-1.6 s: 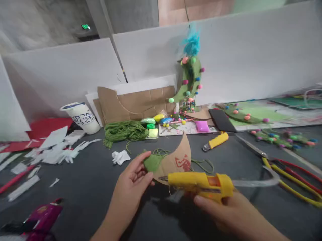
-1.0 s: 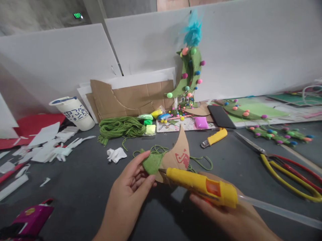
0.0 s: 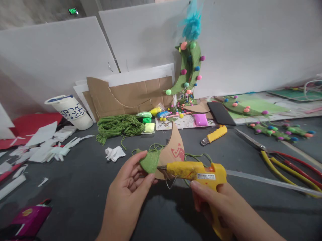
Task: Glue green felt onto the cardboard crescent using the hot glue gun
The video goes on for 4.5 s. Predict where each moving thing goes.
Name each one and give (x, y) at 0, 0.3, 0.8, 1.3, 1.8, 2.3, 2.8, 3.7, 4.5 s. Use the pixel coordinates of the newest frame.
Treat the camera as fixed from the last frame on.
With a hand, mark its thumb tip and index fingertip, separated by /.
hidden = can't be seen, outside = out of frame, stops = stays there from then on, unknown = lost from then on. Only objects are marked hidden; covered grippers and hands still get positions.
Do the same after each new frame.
cardboard crescent with green tip: (167, 155) (166, 155) (167, 155) (166, 155) (167, 154) (149, 149) (156, 162) (178, 219) (178, 220)
yellow hot glue gun: (202, 178) (202, 178) (203, 178) (203, 177) (204, 176) (196, 181) (183, 197) (200, 197) (200, 197)
loose green yarn strand: (155, 147) (155, 147) (155, 147) (155, 147) (155, 147) (155, 147) (155, 147) (158, 156) (158, 156)
left hand: (155, 172)/(146, 155) (155, 172)/(146, 155) (155, 172)/(145, 155) (156, 172)/(145, 155) (154, 173)/(147, 155) (136, 157)/(129, 142) (131, 162)/(130, 144) (158, 202)/(170, 179) (160, 200)/(170, 177)
right hand: (184, 182)/(198, 206) (183, 182)/(199, 207) (184, 182)/(201, 208) (185, 180)/(201, 207) (185, 178)/(200, 203) (186, 201)/(183, 204) (185, 206)/(206, 221) (180, 196)/(182, 199) (181, 194)/(182, 197)

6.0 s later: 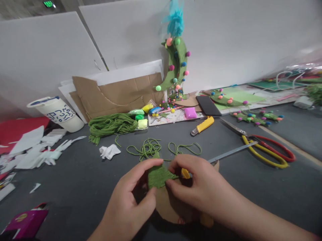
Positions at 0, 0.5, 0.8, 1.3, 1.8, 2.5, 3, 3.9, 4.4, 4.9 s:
cardboard crescent with green tip: (171, 199) (170, 199) (169, 199) (168, 198) (161, 185) (164, 198) (164, 201) (163, 193) (151, 201) (154, 198)
left hand: (154, 187)/(163, 165) (155, 184)/(163, 164) (157, 187)/(163, 165) (148, 183)/(157, 163) (166, 180)/(160, 166) (164, 189)/(161, 171) (166, 191)/(164, 171) (164, 180)/(161, 164) (163, 182)/(178, 187) (158, 182)/(174, 176)
right hand: (173, 180)/(176, 182) (174, 180)/(177, 181) (173, 181)/(178, 182) (174, 179)/(170, 180) (172, 182)/(167, 179) (173, 178)/(173, 184) (171, 182)/(174, 188) (167, 185)/(169, 192) (169, 179)/(171, 185) (172, 173)/(171, 165)

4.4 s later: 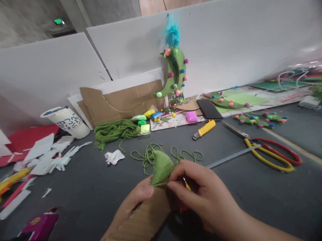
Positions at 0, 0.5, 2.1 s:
cardboard crescent with green tip: (153, 204) (157, 202) (174, 217)
loose green yarn strand: (151, 154) (152, 154) (145, 157)
left hand: (164, 187)/(178, 191) (160, 186)/(175, 180) (169, 234)/(176, 217)
right hand: (171, 183)/(173, 189) (173, 177)/(172, 170) (189, 198)/(175, 190)

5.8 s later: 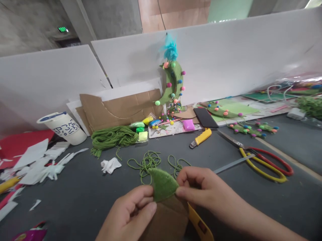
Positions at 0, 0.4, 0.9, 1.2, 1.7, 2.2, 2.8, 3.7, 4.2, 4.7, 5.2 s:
cardboard crescent with green tip: (166, 211) (161, 214) (162, 215) (161, 213) (139, 187) (137, 179) (144, 190) (146, 193) (146, 193) (146, 193) (145, 191)
yellow hot glue gun: (195, 218) (195, 218) (195, 218) (195, 218) (195, 218) (184, 205) (185, 173) (181, 189) (183, 192) (184, 192) (193, 173)
loose green yarn strand: (150, 162) (150, 160) (151, 161) (150, 161) (156, 158) stops
left hand: (160, 201)/(167, 193) (158, 195)/(165, 187) (157, 196)/(165, 186) (158, 196)/(166, 188) (137, 168)/(137, 165) (137, 164)/(137, 162) (139, 172)/(142, 169) (143, 176)/(147, 172) (143, 175)/(146, 172) (143, 175)/(145, 173) (139, 172)/(142, 169)
right hand: (177, 193)/(183, 195) (175, 192)/(176, 191) (177, 187)/(174, 195) (177, 186)/(174, 193) (195, 152)/(191, 148) (188, 215)/(190, 211) (181, 184)/(179, 189) (175, 192)/(188, 200) (172, 193)/(190, 204) (173, 192)/(190, 206) (180, 177)/(183, 179)

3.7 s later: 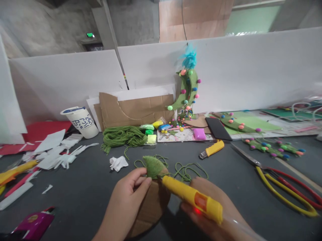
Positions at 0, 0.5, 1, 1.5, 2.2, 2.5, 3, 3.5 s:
cardboard crescent with green tip: (153, 197) (153, 197) (154, 197) (152, 194) (151, 197) (166, 211) (171, 217) (173, 218)
yellow hot glue gun: (195, 199) (196, 202) (196, 203) (208, 184) (181, 210) (197, 224) stops
loose green yarn strand: (162, 161) (162, 161) (162, 161) (162, 161) (162, 161) (158, 163) (156, 165) (155, 165)
left hand: (152, 178)/(155, 175) (152, 177)/(154, 174) (152, 178)/(154, 176) (148, 174)/(150, 171) (147, 175)/(147, 172) (165, 194)/(170, 188) (168, 200)/(175, 190) (170, 201)/(175, 195)
right hand: (185, 201)/(198, 212) (181, 202)/(200, 218) (182, 201)/(200, 219) (190, 186)/(193, 189) (184, 201)/(188, 204) (186, 206)/(179, 181) (190, 199)/(188, 203) (190, 197)/(192, 203)

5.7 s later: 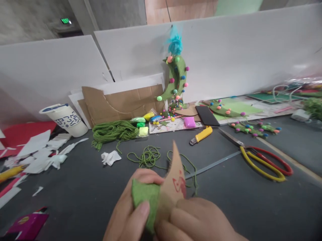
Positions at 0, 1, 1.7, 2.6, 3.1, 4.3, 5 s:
cardboard crescent with green tip: (165, 197) (155, 215) (158, 217) (165, 212) (154, 218) (168, 219) (175, 211)
left hand: (148, 196)/(159, 188) (144, 208)/(156, 210) (156, 207)/(158, 206) (162, 200)/(165, 199) (143, 203)/(158, 189) (154, 186)/(166, 176) (169, 201)/(176, 199)

